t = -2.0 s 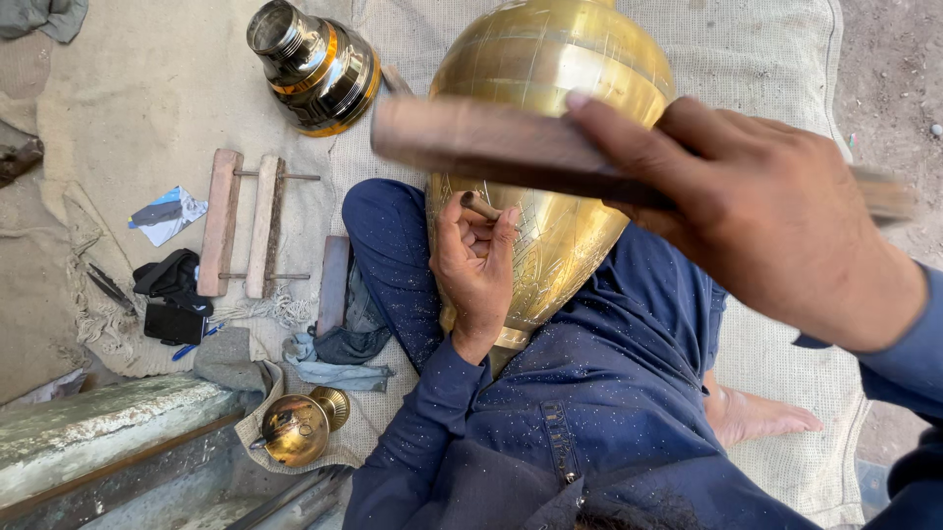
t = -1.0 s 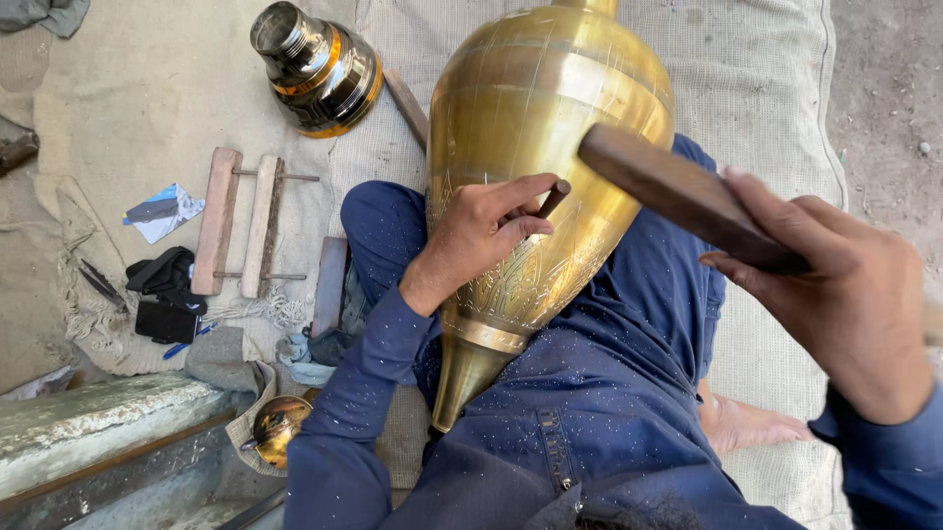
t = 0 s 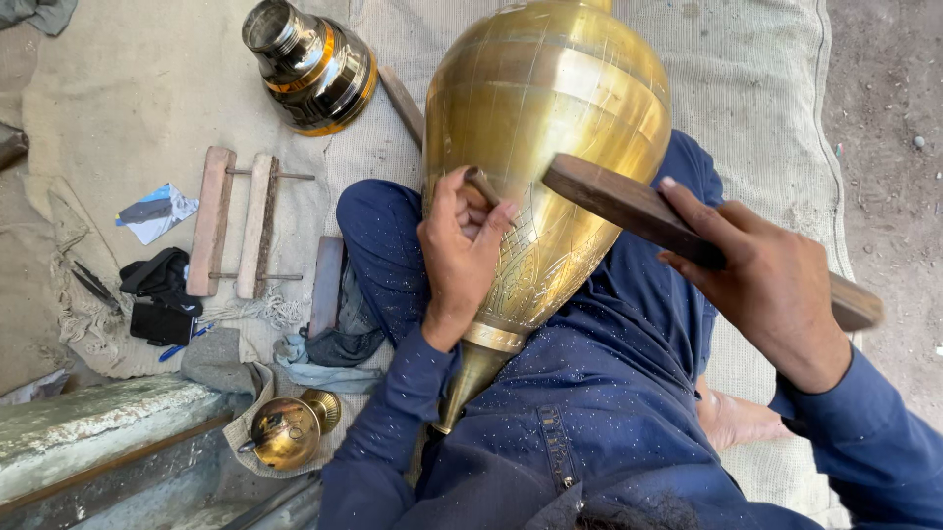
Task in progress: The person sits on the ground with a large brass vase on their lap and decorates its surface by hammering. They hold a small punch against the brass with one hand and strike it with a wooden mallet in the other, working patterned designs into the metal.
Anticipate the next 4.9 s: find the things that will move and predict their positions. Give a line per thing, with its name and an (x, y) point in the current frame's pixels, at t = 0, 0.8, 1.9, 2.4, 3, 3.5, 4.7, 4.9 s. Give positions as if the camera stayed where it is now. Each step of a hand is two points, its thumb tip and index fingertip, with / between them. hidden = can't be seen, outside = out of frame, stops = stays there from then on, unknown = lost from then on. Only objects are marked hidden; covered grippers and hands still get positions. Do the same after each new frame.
dark wooden mallet stick: (707, 240) (673, 165) (737, 244) (728, 218) (652, 140) (685, 142) (707, 243) (737, 212)
small metal punch: (488, 193) (499, 194) (567, 205) (550, 187) (485, 188) (501, 177) (572, 193) (562, 183)
left hand: (512, 202)/(481, 169) (517, 206)/(487, 164) (557, 225)/(588, 186) (548, 218)/(557, 164) (509, 194)/(476, 162) (521, 191)/(496, 153) (560, 213)/(590, 173) (555, 206)/(573, 164)
right hand: (665, 261)/(667, 182) (628, 200)/(584, 114) (682, 270)/(739, 214) (693, 259)/(730, 174) (616, 185)/(600, 87) (644, 188)/(605, 103) (678, 270)/(714, 205) (685, 248)/(739, 168)

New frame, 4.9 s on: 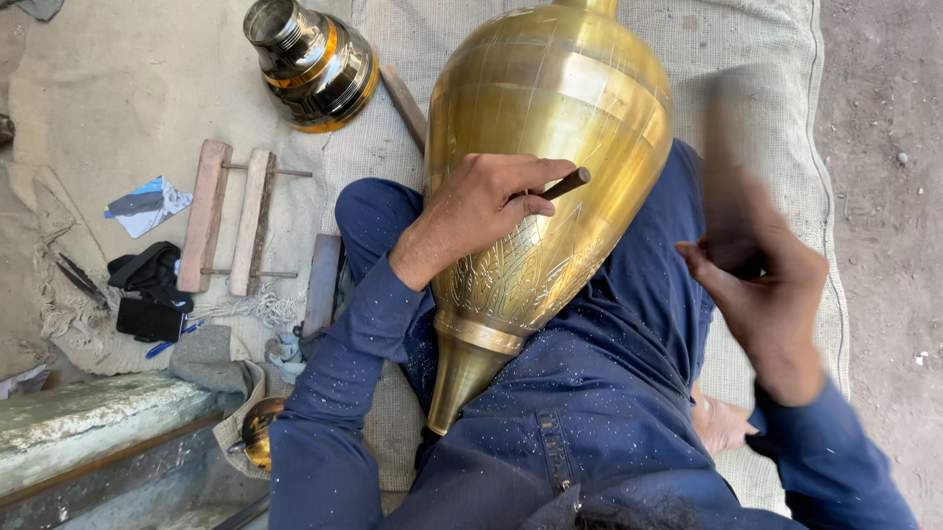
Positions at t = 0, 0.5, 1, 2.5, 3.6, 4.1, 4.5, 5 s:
dark wooden mallet stick: (734, 221) (703, 248) (691, 221) (714, 274) (693, 209) (721, 196) (737, 250) (680, 282)
small metal punch: (563, 187) (503, 199) (496, 223) (579, 227) (493, 218) (525, 196) (562, 204) (580, 224)
left hand: (555, 210)/(574, 168) (525, 211)/(504, 180) (520, 227)/(486, 193) (567, 248)/(600, 211) (514, 218)/(483, 191) (540, 216)/(525, 170) (559, 229)/(576, 178) (568, 241)/(601, 210)
right hand: (682, 255)/(736, 177) (660, 267)/(664, 189) (655, 239)/(610, 183) (677, 303)/(733, 245) (662, 212)/(584, 155) (687, 238)/(684, 142) (698, 282)/(735, 200) (651, 307)/(691, 254)

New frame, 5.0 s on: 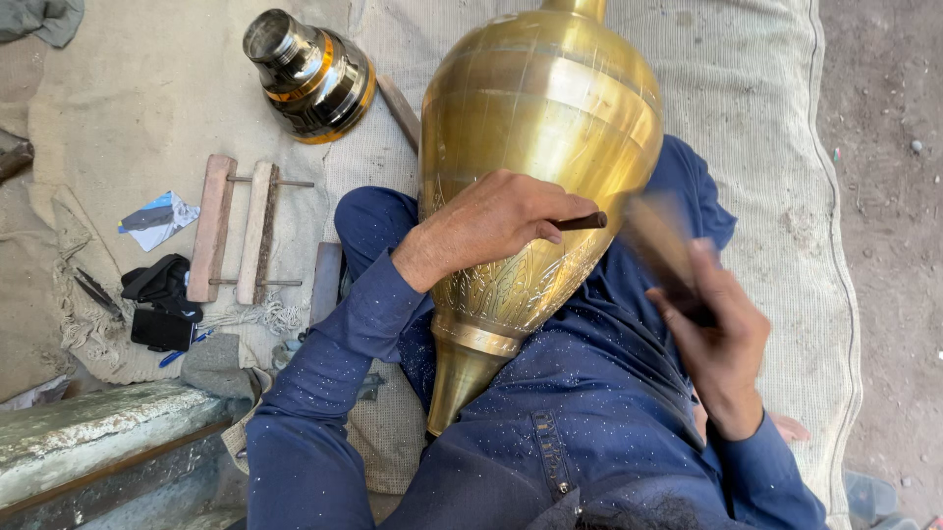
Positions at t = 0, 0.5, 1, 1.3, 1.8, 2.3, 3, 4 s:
dark wooden mallet stick: (682, 280) (733, 227) (697, 207) (671, 165) (716, 176) (726, 242) (704, 246) (617, 120)
small metal punch: (578, 224) (554, 203) (489, 195) (486, 196) (519, 185) (562, 194) (564, 196) (479, 186)
left hand: (566, 242)/(597, 209) (552, 225)/(564, 176) (511, 204)/(481, 172) (511, 205)/(477, 175) (533, 202)/(515, 158) (557, 215)/(579, 167) (553, 221)/(577, 176) (506, 190)/(469, 164)
right hand: (654, 305)/(691, 251) (690, 263)/(741, 185) (651, 223)/(637, 146) (624, 194)/(579, 115) (674, 222)/(654, 133) (687, 274)/(724, 193) (674, 278)/(707, 209) (597, 169)/(549, 58)

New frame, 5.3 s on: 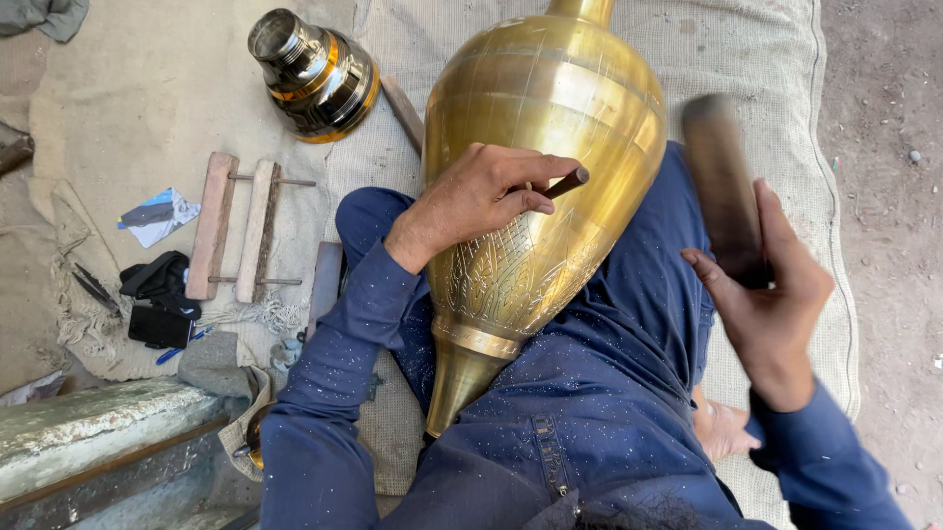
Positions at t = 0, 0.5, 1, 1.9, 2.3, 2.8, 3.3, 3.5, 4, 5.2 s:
dark wooden mallet stick: (737, 228) (752, 231) (745, 214) (717, 358) hidden hidden hidden hidden (717, 354) (696, 254)
small metal punch: (563, 185) (572, 195) (538, 170) (394, 191) (397, 188) (398, 185) (414, 185) (415, 185) (397, 179) (570, 183)
left hand: (555, 210)/(582, 160) (563, 216)/(592, 175) (539, 199)/(539, 146) (405, 167)/(393, 152) (408, 165)/(397, 147) (409, 163)/(393, 134) (411, 183)/(400, 152) (418, 176)/(403, 154) (416, 167)/(395, 144) (559, 207)/(590, 161)
right hand: (686, 256)/(765, 182) (693, 259)/(736, 229) (684, 238)/(687, 151) (718, 256)/(735, 236) (690, 63)/(669, 32) (671, 19)/(598, 37) (689, 29)/(642, 24) (650, 151)/(661, 121) (688, 296)/(719, 278) (663, 294)/(700, 218)

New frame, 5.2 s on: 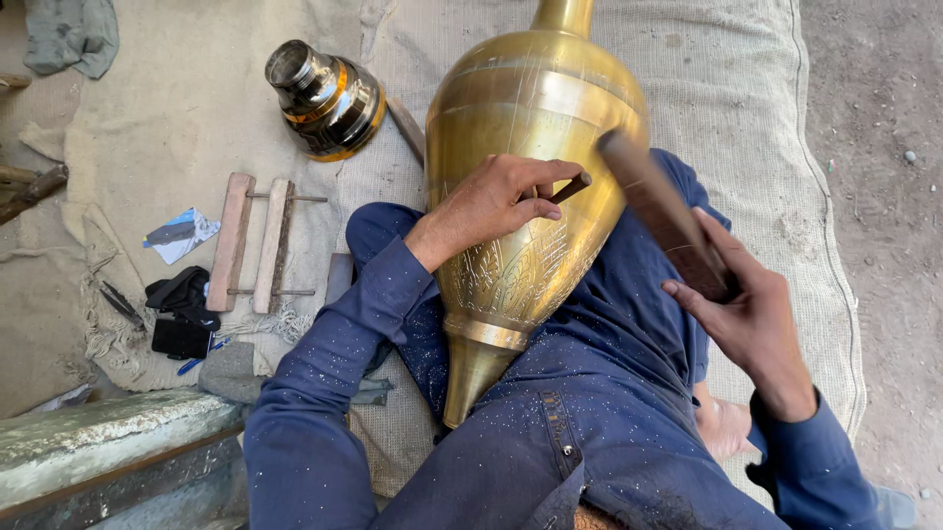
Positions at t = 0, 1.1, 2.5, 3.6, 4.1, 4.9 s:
dark wooden mallet stick: (693, 253) (715, 250) (696, 258) (694, 256) (712, 243) (702, 246)
small metal punch: (567, 190) (569, 195) (570, 203) (562, 209) (560, 211) (555, 216)
left hand: (558, 213)/(585, 167) (562, 219)/(584, 176) (558, 230)/(582, 183) (559, 234)/(579, 187) (552, 234)/(571, 189) (551, 241)/(568, 193)
right hand: (662, 293)/(694, 219) (670, 290)/(701, 271) (669, 293)/(696, 257) (659, 302)/(698, 268) (663, 298)/(690, 260) (664, 304)/(698, 273)

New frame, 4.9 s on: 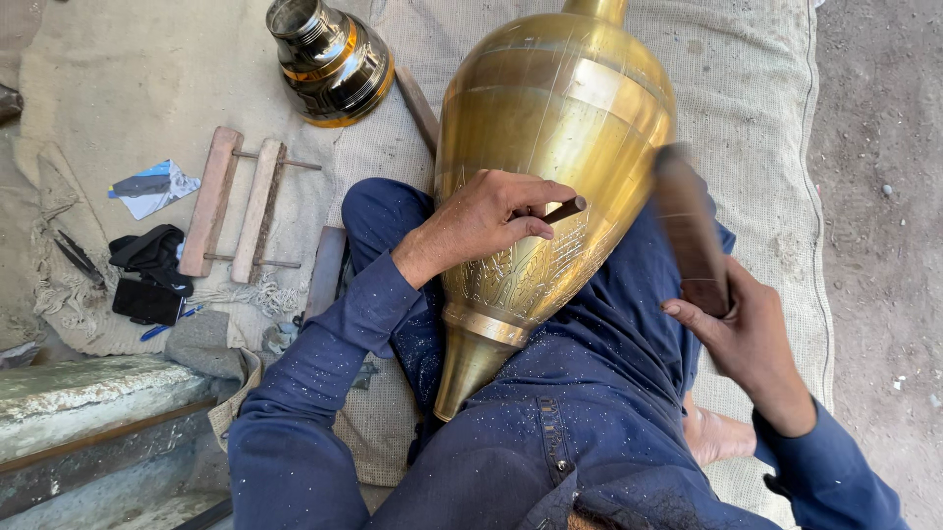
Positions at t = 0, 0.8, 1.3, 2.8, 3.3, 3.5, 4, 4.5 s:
dark wooden mallet stick: (700, 258) (688, 272) (682, 266) (681, 165) (663, 157) (673, 168) (625, 158) (677, 192)
small metal punch: (561, 212) (556, 216) (493, 169) (514, 175) (513, 181) (513, 189) (515, 185) (515, 196)
left hand: (555, 237)/(578, 190) (548, 240)/(572, 196) (516, 181)/(492, 153) (532, 191)/(512, 147) (531, 195)/(512, 157) (532, 194)/(512, 167) (533, 203)/(518, 167) (534, 204)/(512, 169)
right hand: (657, 311)/(691, 284) (653, 316)/(690, 283) (653, 300)/(690, 233) (620, 176)/(578, 117) (614, 189)/(580, 119) (618, 198)/(587, 125) (610, 201)/(588, 134) (617, 205)/(595, 124)

